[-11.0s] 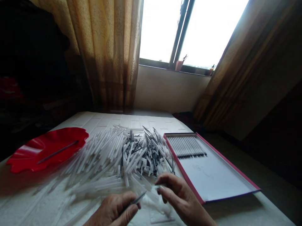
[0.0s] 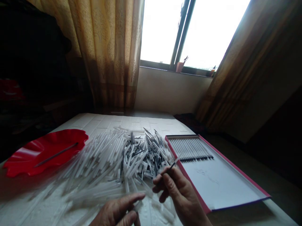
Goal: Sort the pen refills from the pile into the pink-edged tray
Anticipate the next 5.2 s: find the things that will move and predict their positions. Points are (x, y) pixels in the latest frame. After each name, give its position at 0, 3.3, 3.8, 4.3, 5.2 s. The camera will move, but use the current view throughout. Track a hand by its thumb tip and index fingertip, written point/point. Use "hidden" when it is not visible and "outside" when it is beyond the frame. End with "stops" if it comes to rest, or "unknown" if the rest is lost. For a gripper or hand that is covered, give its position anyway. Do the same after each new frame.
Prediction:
translucent pen barrel: hidden hidden hidden (131, 200) (137, 214)
right hand: (165, 174)/(160, 177) (173, 185)/(171, 192) (170, 177)/(170, 183) (170, 178)/(168, 179) (150, 200)/(148, 198)

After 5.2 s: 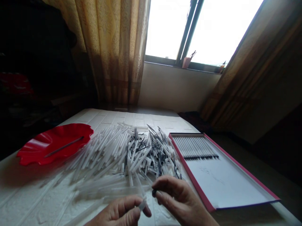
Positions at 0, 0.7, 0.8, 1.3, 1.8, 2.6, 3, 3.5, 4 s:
translucent pen barrel: (141, 207) (142, 210) (142, 210) (142, 212) (144, 219) (149, 204) (150, 211) (150, 209) (150, 208)
small black pen cap: (154, 193) (148, 203) (148, 203) (148, 207) (153, 201) (162, 193) (163, 195) (164, 199) (163, 199)
right hand: (154, 194)/(152, 192) (150, 205)/(147, 206) (150, 204)/(147, 206) (147, 206)/(147, 211) (146, 206)/(155, 225) (163, 194)/(162, 197) (161, 192)/(174, 217) (164, 197)/(165, 201) (164, 197)/(160, 197)

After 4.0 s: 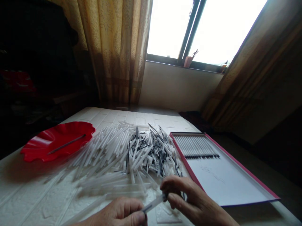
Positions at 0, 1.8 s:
translucent pen barrel: (151, 205) (150, 198)
left hand: (150, 213)/outside (147, 212)/(148, 216)

